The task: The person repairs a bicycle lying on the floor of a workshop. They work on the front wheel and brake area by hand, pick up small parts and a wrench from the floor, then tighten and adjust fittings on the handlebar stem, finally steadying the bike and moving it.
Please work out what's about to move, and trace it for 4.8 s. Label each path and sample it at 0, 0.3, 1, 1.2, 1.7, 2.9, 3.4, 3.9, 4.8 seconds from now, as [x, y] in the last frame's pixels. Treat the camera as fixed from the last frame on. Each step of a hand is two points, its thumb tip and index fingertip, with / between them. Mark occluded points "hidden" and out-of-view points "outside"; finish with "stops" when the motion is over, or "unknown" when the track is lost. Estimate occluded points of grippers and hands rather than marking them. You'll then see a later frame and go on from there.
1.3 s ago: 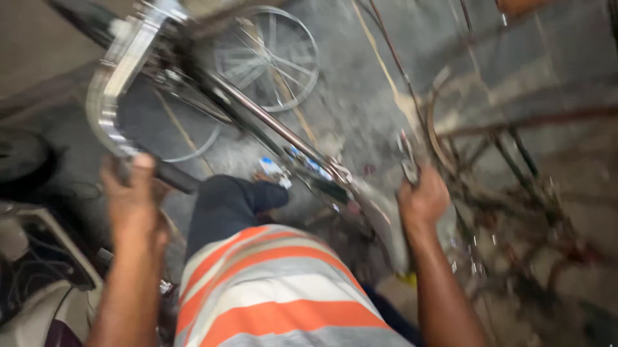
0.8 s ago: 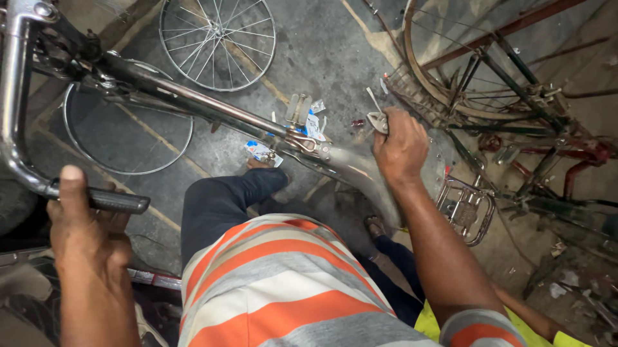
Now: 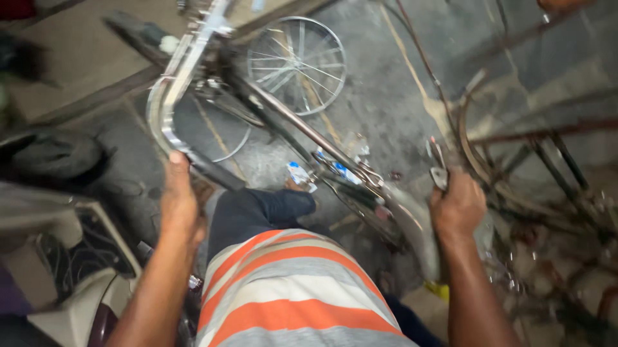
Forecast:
dark green bicycle with chrome handlebar: [282, 120] [276, 111] [287, 121] [310, 135] [242, 106] [218, 131] [215, 152] [223, 162] [217, 154]
small metal pliers: [438, 170] [290, 191] [160, 182] [140, 142] [135, 72] [126, 27] stops
left hand: [173, 159]/[184, 156] [234, 187]/[248, 188] [139, 146]/[141, 149] [117, 111]/[119, 114] [93, 44]/[92, 43] [97, 188]/[45, 178] [27, 209]/[19, 229] [6, 207]/[3, 238] [69, 215]/[78, 214]
right hand: [441, 182]/[448, 167] [350, 193]/[352, 176] [256, 209]/[265, 186] [289, 212]/[303, 200] [199, 167]/[222, 178] [96, 165]/[85, 183] [36, 217]/[28, 231] [20, 214]/[26, 231] [128, 212]/[136, 209]

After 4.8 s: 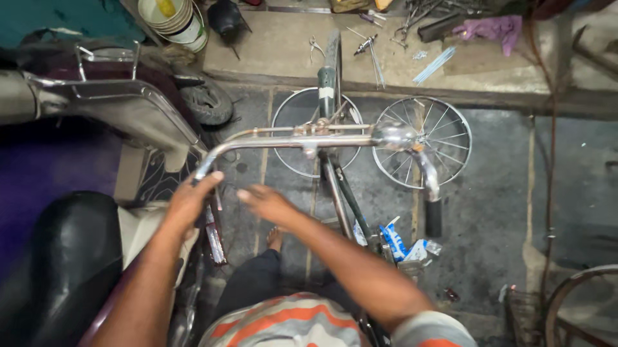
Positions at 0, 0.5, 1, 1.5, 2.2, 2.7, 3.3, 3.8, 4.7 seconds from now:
dark green bicycle with chrome handlebar: [338, 198] [358, 201] [385, 202] [408, 193] [412, 206] [415, 205] [423, 226] [414, 208] [403, 204]
left hand: [216, 178]/[217, 177] [275, 190]/[252, 175] [312, 178]/[285, 167] [345, 166]/[333, 166] [340, 171]/[328, 162] [333, 174]/[322, 159] [348, 229]/[353, 197] [348, 236]/[340, 198] [349, 220]/[339, 193]
right hand: [243, 194]/[245, 192] [360, 268]/[365, 252] [419, 299]/[432, 288] [445, 284]/[460, 280] [443, 285]/[458, 279] [445, 286]/[455, 279] [446, 319]/[468, 314] outside [203, 289]/[208, 291]

